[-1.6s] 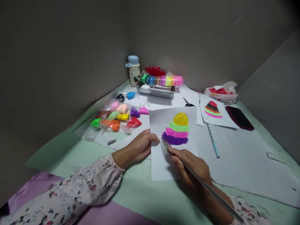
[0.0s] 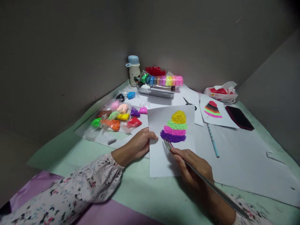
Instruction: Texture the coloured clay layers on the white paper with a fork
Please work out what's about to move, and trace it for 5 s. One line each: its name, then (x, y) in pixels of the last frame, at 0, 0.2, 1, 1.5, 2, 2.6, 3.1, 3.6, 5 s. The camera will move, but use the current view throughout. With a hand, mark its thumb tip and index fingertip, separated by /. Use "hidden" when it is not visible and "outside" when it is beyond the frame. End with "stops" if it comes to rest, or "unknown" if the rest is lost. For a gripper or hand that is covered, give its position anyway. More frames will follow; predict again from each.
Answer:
metal fork: (201, 176) (202, 175) (195, 178) (194, 177) (193, 174) (194, 175) (195, 175) (197, 175) (204, 174)

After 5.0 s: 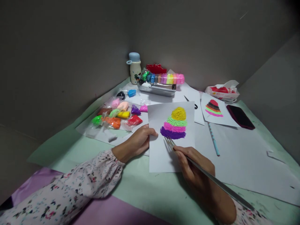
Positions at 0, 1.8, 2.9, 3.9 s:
metal fork: (204, 171) (202, 172) (195, 169) (198, 169)
right hand: (180, 155)/(173, 150) (177, 156)/(172, 151) (173, 155)/(167, 147) (175, 155)/(169, 148)

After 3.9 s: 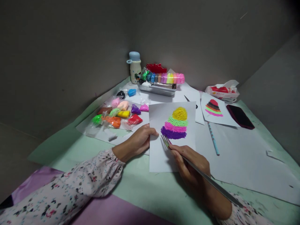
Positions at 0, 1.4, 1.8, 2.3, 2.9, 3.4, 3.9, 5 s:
metal fork: (198, 169) (202, 169) (204, 168) (206, 169) (207, 170) (206, 172) (207, 171) (206, 170)
right hand: (175, 155)/(169, 148) (177, 155)/(172, 150) (179, 154)/(173, 151) stops

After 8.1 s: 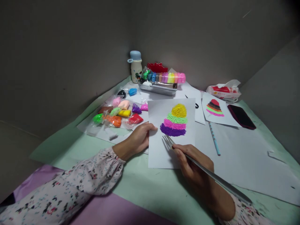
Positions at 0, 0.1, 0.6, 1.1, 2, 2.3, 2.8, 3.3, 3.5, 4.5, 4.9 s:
metal fork: (202, 167) (203, 167) (206, 172) (209, 168) (207, 167) (209, 167) (211, 167) (214, 166) (218, 169) (211, 166) (212, 166)
right hand: (178, 153)/(173, 149) (178, 153)/(173, 149) (179, 156)/(174, 152) (182, 154)/(176, 151) (181, 153)/(175, 150) (182, 153)/(177, 150) (184, 152)/(179, 151) (186, 152)/(182, 151) (187, 153)/(183, 151) (183, 152)/(178, 150) (184, 152)/(179, 151)

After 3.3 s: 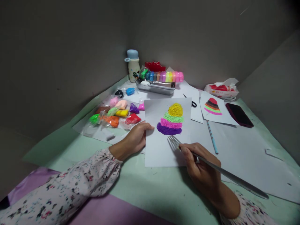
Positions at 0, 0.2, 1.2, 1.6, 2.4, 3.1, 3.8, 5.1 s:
metal fork: (212, 165) (216, 167) (209, 165) (210, 165) (216, 165) (212, 168) (212, 165) (222, 165)

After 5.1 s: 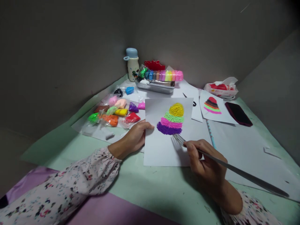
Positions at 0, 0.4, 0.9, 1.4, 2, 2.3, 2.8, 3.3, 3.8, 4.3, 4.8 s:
metal fork: (222, 163) (215, 166) (212, 164) (212, 163) (215, 161) (216, 161) (218, 161) (222, 159) (223, 159) (227, 162) (223, 160)
right hand: (188, 147)/(184, 148) (184, 149)/(179, 150) (183, 149)/(177, 150) (183, 148)/(178, 148) (185, 147)/(180, 148) (185, 147)/(182, 148) (187, 147)/(183, 148) (190, 146)/(185, 147) stops

